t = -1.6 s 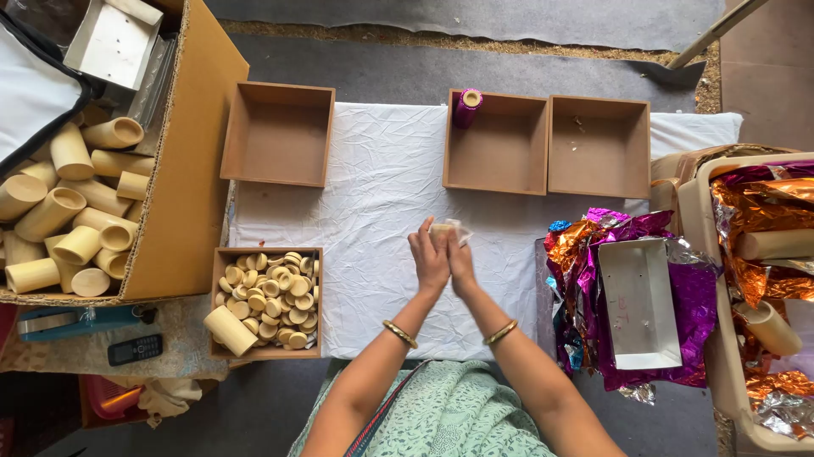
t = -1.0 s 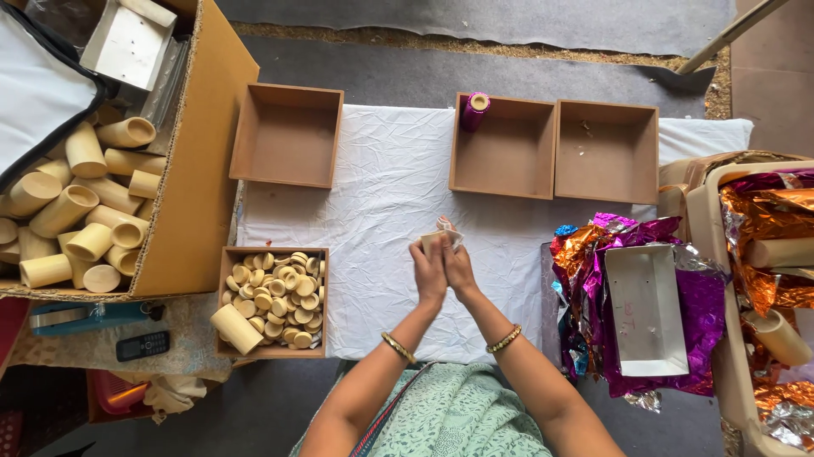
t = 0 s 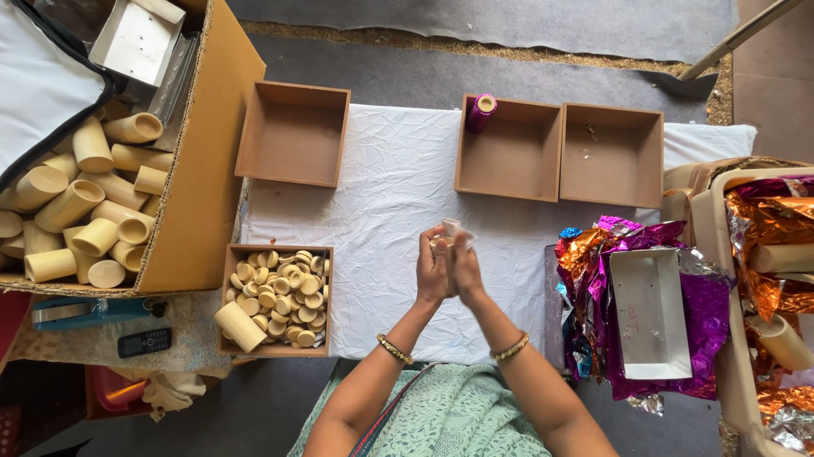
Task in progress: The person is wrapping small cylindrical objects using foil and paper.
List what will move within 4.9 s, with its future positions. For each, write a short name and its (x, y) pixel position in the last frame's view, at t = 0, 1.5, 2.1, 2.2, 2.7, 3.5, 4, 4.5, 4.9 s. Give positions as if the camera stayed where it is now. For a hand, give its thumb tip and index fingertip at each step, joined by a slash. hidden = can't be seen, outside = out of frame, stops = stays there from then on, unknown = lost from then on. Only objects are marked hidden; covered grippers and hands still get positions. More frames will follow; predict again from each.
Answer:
pale wooden cylinder: (441, 246) (436, 224) (448, 237) (453, 246) (450, 243) (433, 226) (420, 235) (435, 250) (458, 247)
thin white wiping tissue: (455, 235) (455, 235) (468, 227) (470, 223) (469, 222) (452, 240) (451, 245) (448, 233) (413, 223)
left hand: (441, 241)/(441, 232) (423, 228)/(424, 215) (445, 234)/(441, 216) (446, 232)/(455, 220) (455, 239)/(443, 215) (416, 227)/(417, 208) (397, 222)/(406, 208) (422, 237)/(436, 233) (409, 235)/(395, 216)
right hand: (459, 236)/(441, 241) (449, 249)/(443, 229) (461, 241)/(455, 224) (471, 234)/(451, 226) (460, 235)/(478, 207) (446, 247)/(451, 221) (453, 251)/(440, 245) (449, 246)/(460, 230) (446, 264)/(459, 235)

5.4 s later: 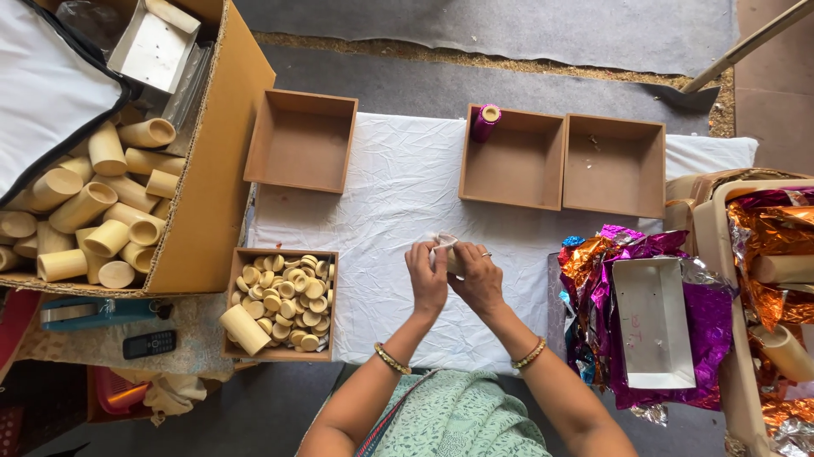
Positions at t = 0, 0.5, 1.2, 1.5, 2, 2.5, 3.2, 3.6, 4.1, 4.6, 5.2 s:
thin white wiping tissue: (440, 246) (416, 251) (422, 240) (431, 238) (470, 258) (404, 236) (453, 249) (438, 271) (420, 252) (427, 253) (418, 247)
left hand: (443, 249)/(440, 248) (421, 244)/(429, 253) (419, 229)/(427, 238) (426, 228)/(432, 240) (461, 270)/(461, 243) (421, 238)/(409, 229) (454, 291)/(455, 232) (455, 283)/(462, 240) (417, 254)/(412, 246) (435, 246)/(435, 253) (423, 238)/(435, 249)
right hand: (448, 271)/(455, 246) (436, 275)/(442, 250) (435, 281)/(445, 241) (433, 281)/(444, 238) (469, 251)/(469, 241) (469, 254)/(470, 255) (467, 252)/(463, 255) (469, 258)/(470, 252) (449, 276)/(461, 244) (440, 279)/(443, 252) (456, 261)/(441, 240)

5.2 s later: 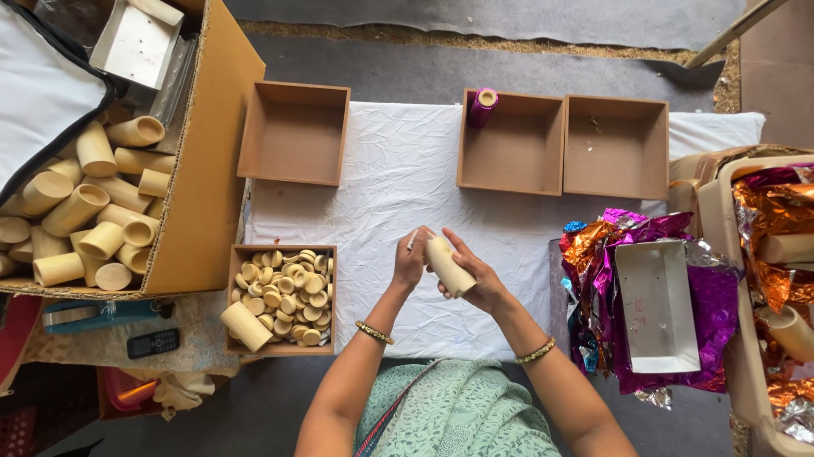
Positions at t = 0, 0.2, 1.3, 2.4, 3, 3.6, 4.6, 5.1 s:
pale wooden cylinder: (449, 267) (457, 260) (455, 252) (459, 254) (452, 256) (445, 255) (444, 251) (438, 254)
thin white wiping tissue: (417, 240) (394, 224) (448, 244) (461, 257) (445, 258) (438, 251) (439, 255) (418, 251)
left hand: (422, 230)/(435, 241) (394, 227)/(386, 214) (453, 275)/(450, 232) (466, 278)/(468, 238) (455, 260)/(456, 239) (456, 256)/(456, 241) (436, 261)/(436, 239) (443, 256)/(441, 237)
right hand: (456, 253)/(440, 232) (462, 246)/(466, 236) (459, 247)/(462, 245) (475, 257)/(475, 255) (467, 264)/(468, 259) (460, 265)/(459, 262) stops

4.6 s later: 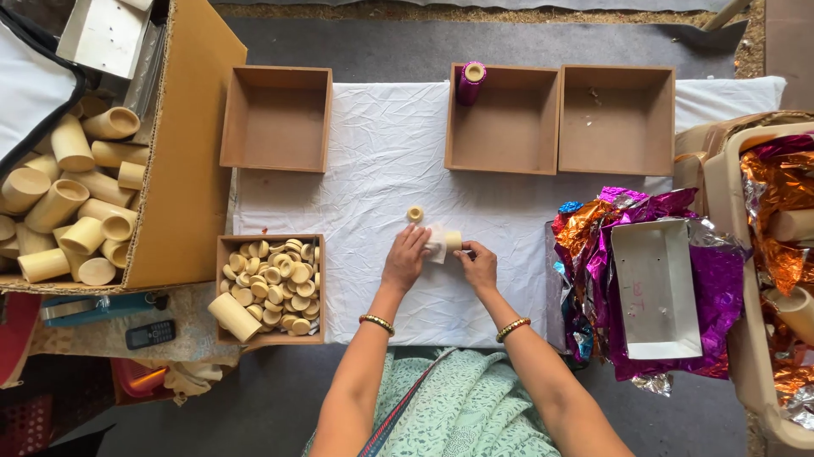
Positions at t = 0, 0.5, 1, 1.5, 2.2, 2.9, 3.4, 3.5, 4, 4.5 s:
pale wooden cylinder: (439, 240) (433, 243) (433, 240) (432, 240) (425, 249) (422, 247) (427, 248) stops
thin white wiping tissue: (432, 245) (411, 241) (426, 239) (426, 239) (399, 249) (417, 249) (416, 254) (424, 247) (423, 242) (422, 236)
left hand: (429, 251)/(429, 228) (436, 246)/(435, 226) (451, 248)/(448, 225) (451, 247)/(452, 231) (420, 245)/(417, 235) (429, 247)/(427, 233) (425, 252)/(422, 235) (438, 244)/(435, 228) (434, 248)/(433, 232) (433, 252)/(444, 227)
right hand: (455, 251)/(458, 246) (450, 252)/(452, 247) (454, 253)/(455, 248) (454, 251)/(454, 249) (441, 253)/(443, 248) (435, 254)/(436, 249) (440, 256)/(441, 252) (443, 247)/(444, 242) (447, 247)/(448, 244) (447, 251)/(452, 247)

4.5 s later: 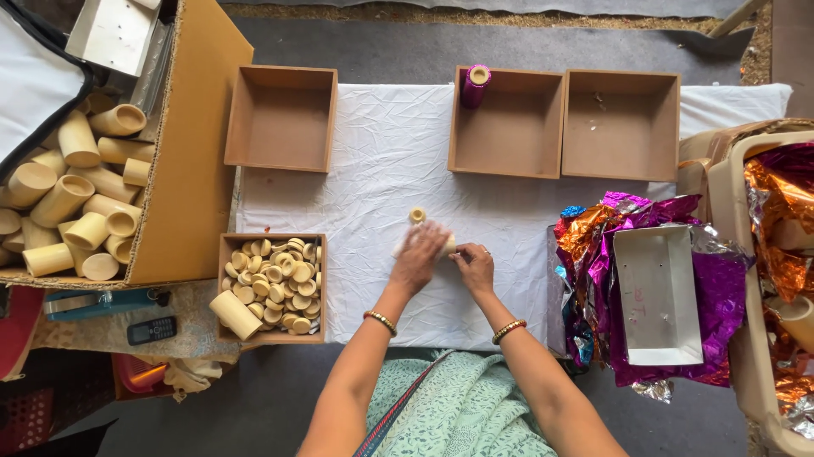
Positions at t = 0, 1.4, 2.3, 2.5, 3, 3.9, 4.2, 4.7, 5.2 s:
thin white wiping tissue: (426, 240) hidden (426, 248) (416, 255) (424, 251) (438, 245) (423, 241) (416, 249) (428, 247)
left hand: (437, 257)/(448, 232) (439, 246)/(436, 234) (462, 242)/(463, 230) (428, 255)/(426, 239) (446, 247)/(447, 230) (443, 245)/(442, 237) (463, 245)/(466, 221) (428, 251)/(425, 241) (438, 260)/(437, 235)

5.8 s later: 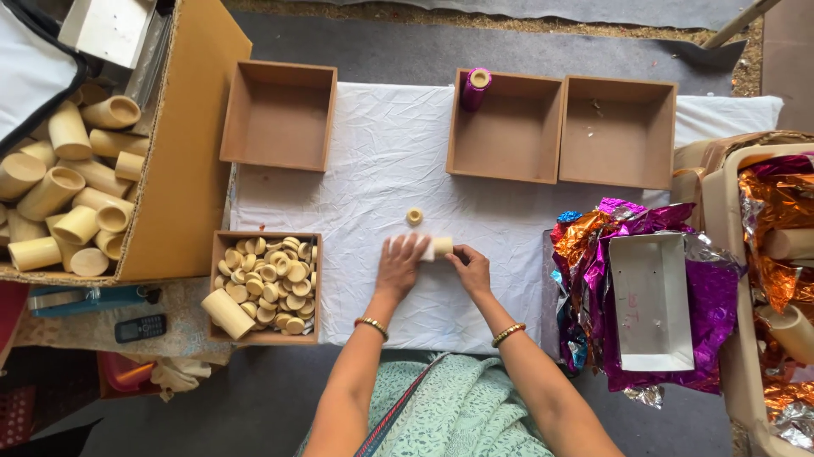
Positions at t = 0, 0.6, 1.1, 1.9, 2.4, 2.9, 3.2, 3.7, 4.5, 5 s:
pale wooden cylinder: (431, 246) (438, 244) (434, 246) (434, 254) (438, 249) (456, 245) (454, 242) (454, 218) stops
thin white wiping tissue: (421, 250) (422, 248) (430, 245) (417, 252) (438, 247) (442, 253) (437, 267) (410, 267) (468, 253) (446, 258)
left hand: (418, 259)/(427, 236) (429, 252)/(431, 231) (451, 249)/(449, 230) (430, 263)/(428, 241) (451, 263)/(452, 238) (461, 265)/(453, 246) (448, 273)/(446, 267) (409, 265)/(411, 252) (466, 268)/(448, 248) (418, 265)/(409, 248)
right hand: (448, 253)/(450, 250) (454, 249)/(456, 247) (454, 252)/(454, 247) (451, 259)/(453, 253) (455, 259)/(454, 254) (447, 253)/(459, 244) (443, 250)/(456, 234) (459, 241)/(468, 211) (483, 250)/(485, 243) (489, 259)/(489, 256)

